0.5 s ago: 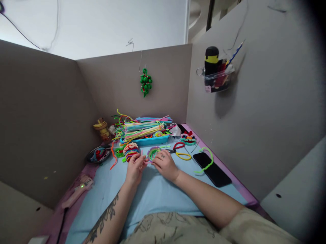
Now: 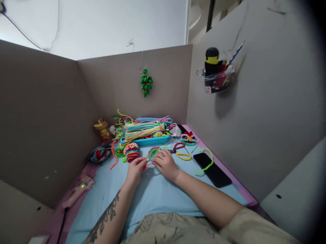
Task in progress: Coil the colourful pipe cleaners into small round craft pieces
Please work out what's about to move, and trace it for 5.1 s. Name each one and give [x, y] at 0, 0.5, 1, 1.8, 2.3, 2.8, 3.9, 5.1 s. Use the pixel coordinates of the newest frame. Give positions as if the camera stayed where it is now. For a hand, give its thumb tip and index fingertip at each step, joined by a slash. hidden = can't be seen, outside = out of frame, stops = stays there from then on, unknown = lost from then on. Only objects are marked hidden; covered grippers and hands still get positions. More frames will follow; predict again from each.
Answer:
pastel green and pink coiled pipe cleaner bowl: [154, 154] [154, 154] [154, 155] [151, 164] [150, 163] [153, 161] [156, 167] [157, 171]
left hand: [148, 160]/[146, 159] [148, 161]/[147, 159] [148, 161]/[146, 158] [148, 161]/[150, 160] [151, 164]/[148, 159] [150, 163]/[149, 162] [153, 166]/[155, 166] [153, 167]/[153, 170]
right hand: [153, 162]/[153, 163] [153, 163]/[152, 164] [153, 163]/[153, 163] [152, 171]/[151, 169] [153, 168]/[152, 168] [153, 168]/[153, 168] [157, 165]/[157, 164] [155, 164]/[156, 164]

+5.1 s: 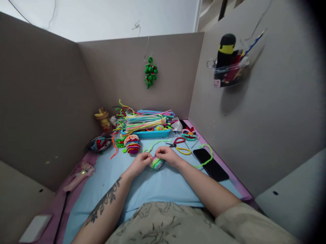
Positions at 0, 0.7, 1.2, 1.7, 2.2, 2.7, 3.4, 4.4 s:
pastel green and pink coiled pipe cleaner bowl: [157, 163] [155, 149] [154, 147] [154, 156] [153, 157] [150, 148] [147, 154] [150, 156]
left hand: [153, 159]/[153, 162] [151, 157]/[154, 155] [145, 150]/[145, 148] [148, 153]/[152, 151] [150, 157]/[151, 159] [146, 153]/[147, 153] [148, 159]/[146, 162] [147, 154]/[147, 156]
right hand: [155, 156]/[156, 156] [157, 159]/[151, 161] [156, 157]/[151, 159] [160, 150]/[161, 147] [157, 155]/[156, 154] [155, 156]/[152, 157] [149, 161]/[147, 162] [153, 162]/[150, 164]

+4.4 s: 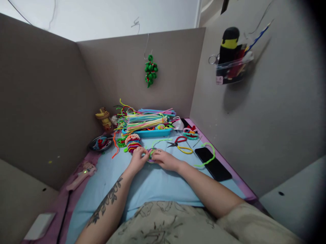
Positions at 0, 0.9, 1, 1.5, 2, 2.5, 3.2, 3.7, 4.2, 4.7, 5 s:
left hand: [148, 154]/[148, 155] [151, 157]/[153, 153] [150, 155]/[152, 152] [150, 158]/[151, 160] [151, 158]/[154, 161] [151, 155]/[154, 153] [153, 158]/[154, 157] [148, 153]/[150, 150] [148, 156]/[147, 161] [148, 154]/[146, 156] [150, 156]/[148, 159]
right hand: [154, 161]/[151, 164] [155, 158]/[152, 159] [155, 158]/[152, 160] [156, 158]/[154, 156] [156, 158]/[153, 157] [156, 159]/[153, 159] [155, 158]/[154, 156] [157, 155]/[154, 155] [155, 155]/[154, 156] [156, 157]/[154, 158] [155, 157]/[154, 155]

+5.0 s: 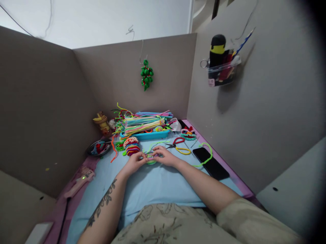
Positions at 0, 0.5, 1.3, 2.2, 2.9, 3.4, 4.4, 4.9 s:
left hand: [149, 159]/[147, 161] [147, 157]/[149, 157] [153, 159]/[153, 163] [151, 158]/[150, 162] [150, 158]/[149, 161] [152, 161]/[152, 164] stops

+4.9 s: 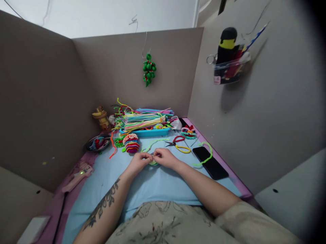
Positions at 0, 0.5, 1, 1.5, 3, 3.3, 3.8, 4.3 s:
pastel green and pink coiled pipe cleaner bowl: [154, 161] [154, 160] [153, 158] [151, 154] [154, 150] [154, 149] [153, 154] [154, 157]
left hand: [153, 159]/[153, 160] [155, 161]/[155, 163] [153, 161]/[154, 161] [153, 161]/[154, 162] [152, 156]/[153, 154] [153, 156]/[153, 153] [150, 154]/[150, 153] [152, 157]/[150, 156]
right hand: [155, 158]/[154, 159] [153, 159]/[152, 158] [155, 159]/[155, 161] [153, 159]/[152, 159] [154, 154]/[155, 146] [154, 154]/[155, 147] [155, 151]/[153, 150] [155, 156]/[156, 156]

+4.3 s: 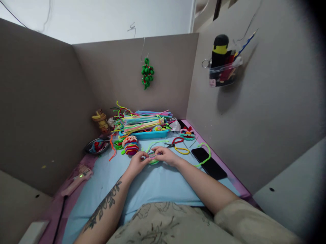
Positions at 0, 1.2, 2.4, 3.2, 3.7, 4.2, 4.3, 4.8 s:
pastel green and pink coiled pipe cleaner bowl: [153, 159] [154, 158] [152, 160] [153, 153] [152, 151] [146, 156] [145, 158] [148, 160]
left hand: [151, 159]/[150, 158] [154, 161]/[154, 162] [147, 159]/[146, 161] [148, 155]/[151, 153] [149, 155]/[148, 154] [134, 147]/[147, 144] [137, 148]/[150, 145] [138, 148]/[153, 149]
right hand: [154, 158]/[155, 158] [154, 161]/[152, 155] [157, 153]/[158, 157] [151, 163]/[151, 145] [152, 158]/[150, 143] [144, 169]/[146, 146] [144, 167]/[142, 151] [146, 172]/[143, 153]

